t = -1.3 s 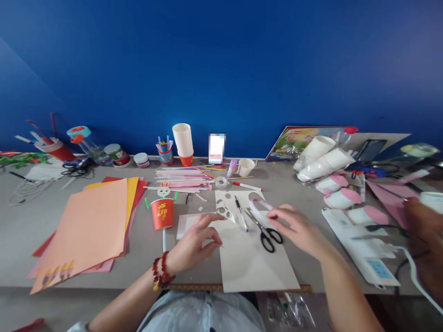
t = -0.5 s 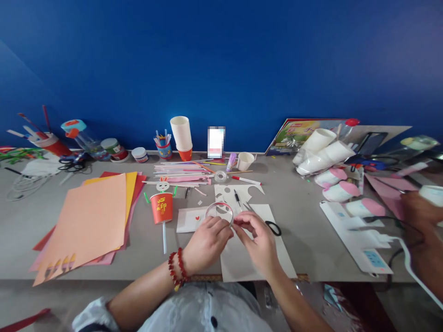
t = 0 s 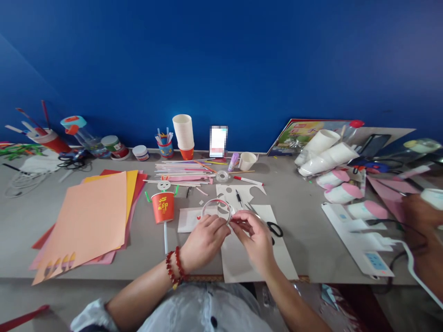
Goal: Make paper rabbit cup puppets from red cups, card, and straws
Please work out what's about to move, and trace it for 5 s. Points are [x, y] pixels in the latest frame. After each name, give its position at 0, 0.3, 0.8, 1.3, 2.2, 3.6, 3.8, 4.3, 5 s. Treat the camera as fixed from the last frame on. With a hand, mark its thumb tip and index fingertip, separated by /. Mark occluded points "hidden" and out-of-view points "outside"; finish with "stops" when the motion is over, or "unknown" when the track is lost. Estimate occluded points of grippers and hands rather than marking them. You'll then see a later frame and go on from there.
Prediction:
double-sided tape roll: [217, 211] [219, 212] [218, 210] [219, 212] [250, 218] [290, 203] stops
left hand: [228, 232]/[228, 235] [229, 232]/[230, 236] [229, 229]/[229, 232] [229, 231]/[228, 233] [240, 247]/[242, 252] [218, 215]/[213, 210] [217, 214]/[214, 209] [216, 214]/[212, 210] [221, 218]/[215, 210]
right hand: [232, 223]/[232, 220] [233, 221]/[235, 220] [233, 225]/[233, 218] [235, 224]/[234, 224] [261, 231]/[260, 207] [226, 221]/[220, 218] [226, 222]/[220, 217] [225, 221]/[219, 215] [237, 222]/[233, 209]

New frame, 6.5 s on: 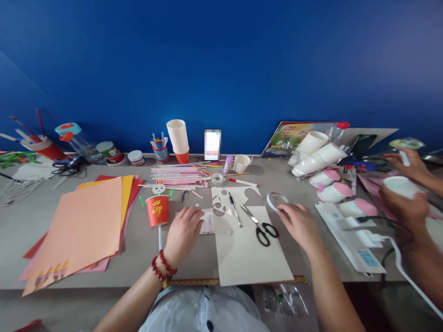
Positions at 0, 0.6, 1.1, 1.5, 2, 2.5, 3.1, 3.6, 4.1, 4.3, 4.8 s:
double-sided tape roll: [277, 202] [221, 218] [216, 214] [215, 212] [230, 215] [275, 203] stops
small red-and-white paper cutout: hidden hidden hidden hidden hidden hidden [203, 226] [214, 227] [212, 221] stops
left hand: [202, 220]/[208, 215] [226, 229]/[229, 233] [222, 228]/[226, 232] [220, 225]/[225, 230] [215, 222]/[219, 226] [199, 221]/[200, 213] [201, 225]/[201, 226] [212, 227]/[211, 228] [209, 222]/[209, 219] [209, 222]/[210, 223] [208, 219]/[208, 221]
right hand: [278, 212]/[276, 212] [237, 228]/[237, 225] [230, 229]/[231, 228] [232, 228]/[230, 235] [243, 232]/[247, 217] [275, 211]/[278, 191] [232, 223]/[232, 207] [217, 224]/[222, 204] stops

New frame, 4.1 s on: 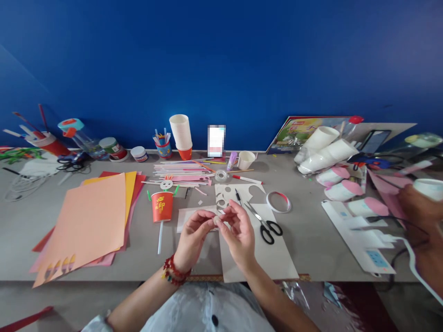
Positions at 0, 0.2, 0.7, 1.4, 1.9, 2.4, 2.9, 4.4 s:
small red-and-white paper cutout: [216, 219] [217, 219] [216, 218] [215, 223] [218, 228] [217, 226] [216, 227] hidden
left hand: [213, 220]/[213, 217] [213, 220]/[213, 222] [212, 217]/[212, 219] [214, 219]/[212, 221] [217, 227]/[216, 229] [215, 225]/[214, 229] [215, 224]/[214, 229] [215, 236]/[217, 239]
right hand: [221, 221]/[229, 202] [221, 220]/[229, 201] [221, 220]/[225, 202] [232, 222]/[234, 204] [219, 226]/[223, 230] [220, 226]/[221, 233] [219, 226]/[221, 233] [228, 159]/[232, 160]

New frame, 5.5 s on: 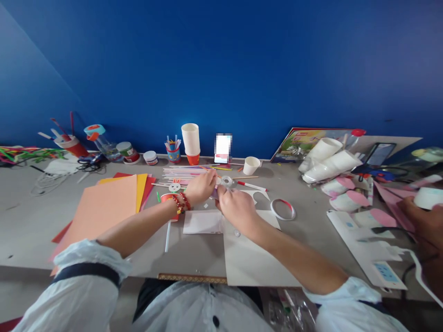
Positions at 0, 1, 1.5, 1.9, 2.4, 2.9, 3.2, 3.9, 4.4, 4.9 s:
purple glue stick: [217, 194] [255, 208] [230, 205] [222, 202] [219, 204] [218, 205] [219, 204] [222, 205] [220, 205] [239, 188]
small red-and-white paper cutout: hidden [216, 188] [211, 200] stops
left hand: [212, 175]/[212, 178] [215, 185]/[213, 189] [210, 198]/[208, 203] [209, 200]/[208, 203] [208, 201]/[208, 205] [207, 203]/[208, 205] [207, 203]/[208, 205] [207, 203]/[208, 207] [207, 203]/[207, 207] [209, 200]/[206, 205]
right hand: [222, 199]/[222, 197] [250, 207]/[253, 202] [226, 204]/[228, 201] [220, 207]/[220, 203] [217, 209]/[217, 203] [216, 209]/[216, 203] [217, 208]/[217, 202] [217, 209]/[217, 203] [218, 207]/[219, 202] [237, 194]/[236, 183]

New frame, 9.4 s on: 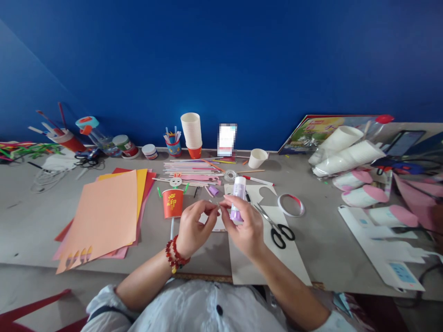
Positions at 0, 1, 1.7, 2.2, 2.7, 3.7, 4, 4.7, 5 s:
purple glue stick: [238, 198] [241, 194] [249, 190] [242, 196] [238, 196] [236, 190] [240, 188] [245, 192] [231, 199]
red cup rabbit puppet: [172, 203] [172, 203] [172, 203] [172, 203] [172, 203] [172, 203] [172, 203] [188, 209] [206, 220]
small red-and-white paper cutout: [219, 206] [220, 205] [219, 206] [223, 215] [223, 221] [222, 214] [222, 208] [222, 216] [207, 225]
left hand: [215, 210]/[217, 213] [216, 207]/[216, 211] [215, 203]/[215, 209] [222, 212]/[220, 217] [223, 217]/[221, 222] [202, 207]/[203, 209] [170, 196]/[157, 186] [194, 212]/[176, 190] [212, 220]/[200, 196]
right hand: [226, 210]/[225, 197] [228, 207]/[229, 193] [237, 201]/[237, 190] [229, 212]/[232, 199] [230, 217]/[231, 201] [229, 210]/[228, 195] [229, 205]/[231, 190] [231, 214]/[238, 198] [219, 221]/[222, 207]

